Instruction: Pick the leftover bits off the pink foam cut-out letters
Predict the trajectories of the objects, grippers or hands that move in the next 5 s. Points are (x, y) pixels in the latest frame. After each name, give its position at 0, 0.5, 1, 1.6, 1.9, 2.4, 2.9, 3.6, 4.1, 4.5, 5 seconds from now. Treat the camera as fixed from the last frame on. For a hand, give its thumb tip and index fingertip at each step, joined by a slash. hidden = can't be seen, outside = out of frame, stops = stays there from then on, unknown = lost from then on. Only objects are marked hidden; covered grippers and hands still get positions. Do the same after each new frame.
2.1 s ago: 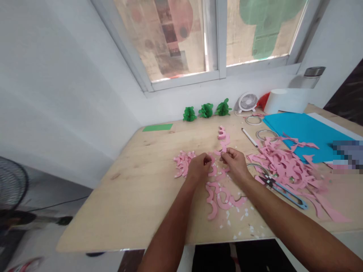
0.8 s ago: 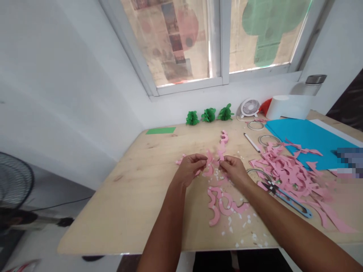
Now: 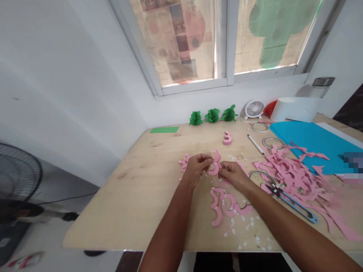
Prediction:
pink foam cut-out letter: (216, 162) (216, 162) (216, 163) (216, 163) (216, 162) (216, 162) (217, 162) (217, 162) (217, 159) (222, 159) (222, 158)
left hand: (214, 161)/(212, 161) (214, 161)/(213, 161) (215, 161)/(213, 162) (215, 161)/(213, 160) (214, 160)/(212, 160) (214, 159)/(212, 158) (213, 159)/(212, 158) (213, 158)/(212, 158) (214, 159)/(213, 158) (217, 162)/(219, 160) (218, 162)/(220, 161)

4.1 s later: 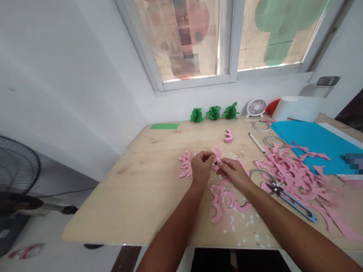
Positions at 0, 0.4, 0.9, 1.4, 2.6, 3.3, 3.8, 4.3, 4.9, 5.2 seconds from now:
left hand: (215, 157)/(214, 156) (218, 159)/(220, 158) (219, 160)/(221, 158) (219, 159)/(219, 157) (220, 158)/(221, 156) (219, 159)/(220, 157) (219, 159)/(221, 157) (221, 161)/(221, 159) (221, 161)/(220, 163) (221, 161)/(220, 163)

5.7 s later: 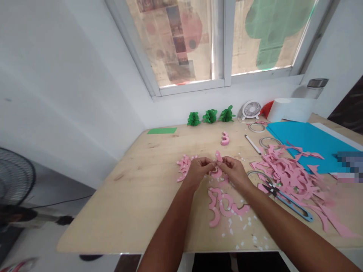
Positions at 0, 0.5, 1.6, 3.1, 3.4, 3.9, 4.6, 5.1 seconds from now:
pink foam cut-out letter: (218, 164) (220, 166) (220, 169) (221, 170) (222, 171) (222, 170) (220, 167) (219, 166)
left hand: (217, 164)/(216, 168) (217, 165)/(216, 169) (219, 169)/(217, 172) (218, 171)/(218, 172) (219, 171)/(219, 173) (219, 172)/(220, 174) (218, 167)/(217, 169) (217, 167)/(218, 164)

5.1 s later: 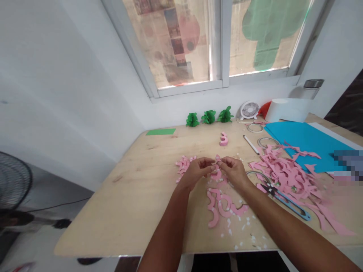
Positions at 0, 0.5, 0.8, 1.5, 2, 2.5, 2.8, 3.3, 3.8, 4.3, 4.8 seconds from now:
pink foam cut-out letter: (218, 166) (213, 174) (212, 175) (214, 172) (211, 171) (213, 172) (214, 172) (218, 168) (213, 163) (212, 161) (215, 157)
left hand: (216, 167)/(216, 164) (212, 162)/(211, 169) (210, 164)/(209, 169) (211, 159)/(210, 166) (208, 158)/(211, 165) (210, 158)/(208, 166) (211, 159)/(210, 166) (215, 164)/(215, 169) (211, 161)/(211, 165) (211, 160)/(211, 164) (217, 166)/(216, 171)
right hand: (217, 163)/(219, 167) (212, 171)/(216, 176) (212, 172)/(213, 176) (213, 169)/(214, 173) (214, 168)/(213, 172) (213, 168)/(216, 174) (214, 168)/(218, 174) (217, 163)/(221, 169) (216, 164)/(216, 168) (216, 165)/(218, 171) (218, 162)/(220, 167)

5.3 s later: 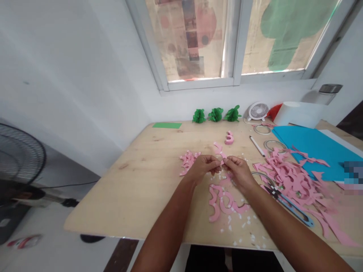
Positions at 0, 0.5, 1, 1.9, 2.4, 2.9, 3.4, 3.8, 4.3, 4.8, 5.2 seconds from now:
pink foam cut-out letter: (220, 153) (222, 153) (224, 154) (225, 152) (226, 152) stops
left hand: (221, 163)/(220, 167) (224, 165)/(222, 160) (222, 164)/(222, 160) (222, 163)/(221, 161) (220, 161)/(220, 163) (219, 163)/(219, 165) (220, 162)/(222, 162) (220, 162)/(223, 161) (221, 162)/(221, 164) stops

